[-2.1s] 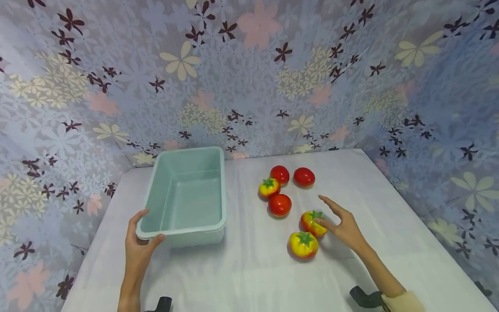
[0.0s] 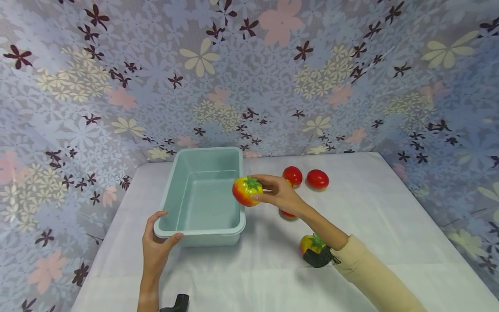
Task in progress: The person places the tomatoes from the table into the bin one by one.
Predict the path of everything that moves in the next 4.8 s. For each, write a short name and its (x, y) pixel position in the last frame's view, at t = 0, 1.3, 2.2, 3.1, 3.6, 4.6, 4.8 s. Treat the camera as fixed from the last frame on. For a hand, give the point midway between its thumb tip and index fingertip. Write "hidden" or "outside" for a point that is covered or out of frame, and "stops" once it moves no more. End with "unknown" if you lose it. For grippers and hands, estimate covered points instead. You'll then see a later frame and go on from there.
red and yellow tomato: (247, 191) (203, 222) stops
red and yellow tomato: (312, 247) (312, 247) (312, 247) (312, 247) (315, 249) (300, 223) (288, 216)
right hand: (257, 186) (248, 193) (299, 217) (310, 231) (308, 235) (294, 213) (282, 206)

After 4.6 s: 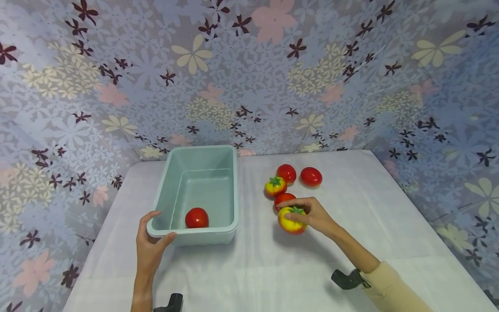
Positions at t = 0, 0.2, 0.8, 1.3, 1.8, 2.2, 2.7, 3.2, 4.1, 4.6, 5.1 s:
red and yellow tomato: (293, 220) (281, 213) (239, 201) (223, 203) (217, 205) (202, 196) stops
right hand: (288, 210) (276, 203) (239, 192) (223, 194) (217, 198) (217, 199) (232, 194) (256, 189) (282, 196) (293, 200) (296, 200)

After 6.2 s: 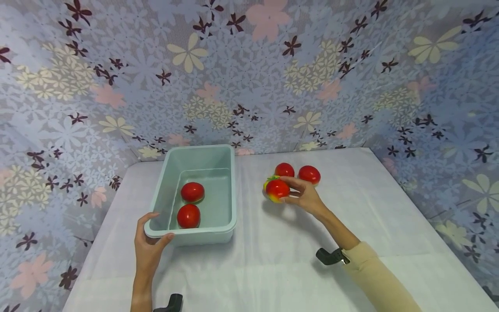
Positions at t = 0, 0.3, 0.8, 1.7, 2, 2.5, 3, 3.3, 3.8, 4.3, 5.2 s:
red and yellow tomato: (278, 191) (270, 185) (250, 174) (224, 181) (212, 181) (209, 180) (213, 180) (216, 181) (214, 181) (204, 195) (204, 195)
right hand: (286, 187) (278, 181) (262, 168) (238, 169) (230, 171) (227, 174) (225, 176) (227, 176) (229, 176) (254, 170) (278, 175)

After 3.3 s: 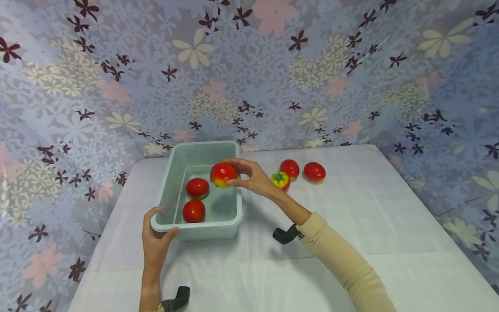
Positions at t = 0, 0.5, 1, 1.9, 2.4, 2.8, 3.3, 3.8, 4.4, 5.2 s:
red and yellow tomato: (224, 175) (222, 175) (211, 190) stops
red and yellow tomato: (280, 181) (280, 181) (280, 181) (280, 181) (276, 182) (277, 182) (274, 181) (275, 180) (271, 177) (258, 170)
right hand: (232, 172) (234, 172) (259, 167) (283, 172) (287, 177) (286, 178) (283, 182) (284, 181) (281, 176) (268, 169)

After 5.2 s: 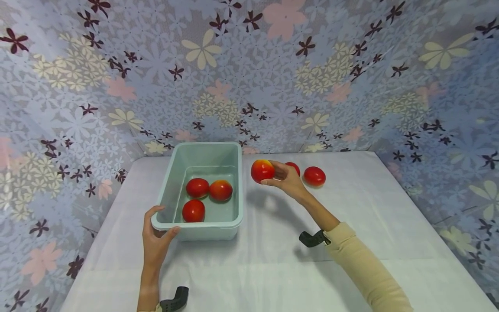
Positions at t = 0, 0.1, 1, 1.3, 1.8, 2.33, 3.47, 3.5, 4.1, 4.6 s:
red and yellow tomato: (263, 172) (261, 171) (243, 169) (239, 173) (235, 176) (218, 207) stops
right hand: (270, 171) (269, 170) (250, 168) (246, 172) (243, 175) (243, 176) (264, 169) (265, 168) (284, 164) (293, 165)

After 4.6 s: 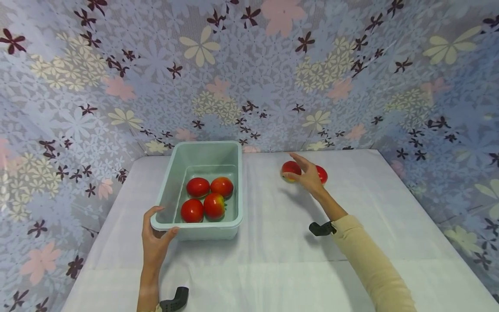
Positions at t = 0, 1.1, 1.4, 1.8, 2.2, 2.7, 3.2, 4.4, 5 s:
red and yellow tomato: (291, 172) (290, 172) (290, 172) (291, 172) (291, 170) (287, 163) (270, 154) (242, 155) (239, 156)
right hand: (294, 163) (298, 169) (300, 170) (300, 171) (300, 169) (296, 162) (282, 154) (252, 154) (250, 155)

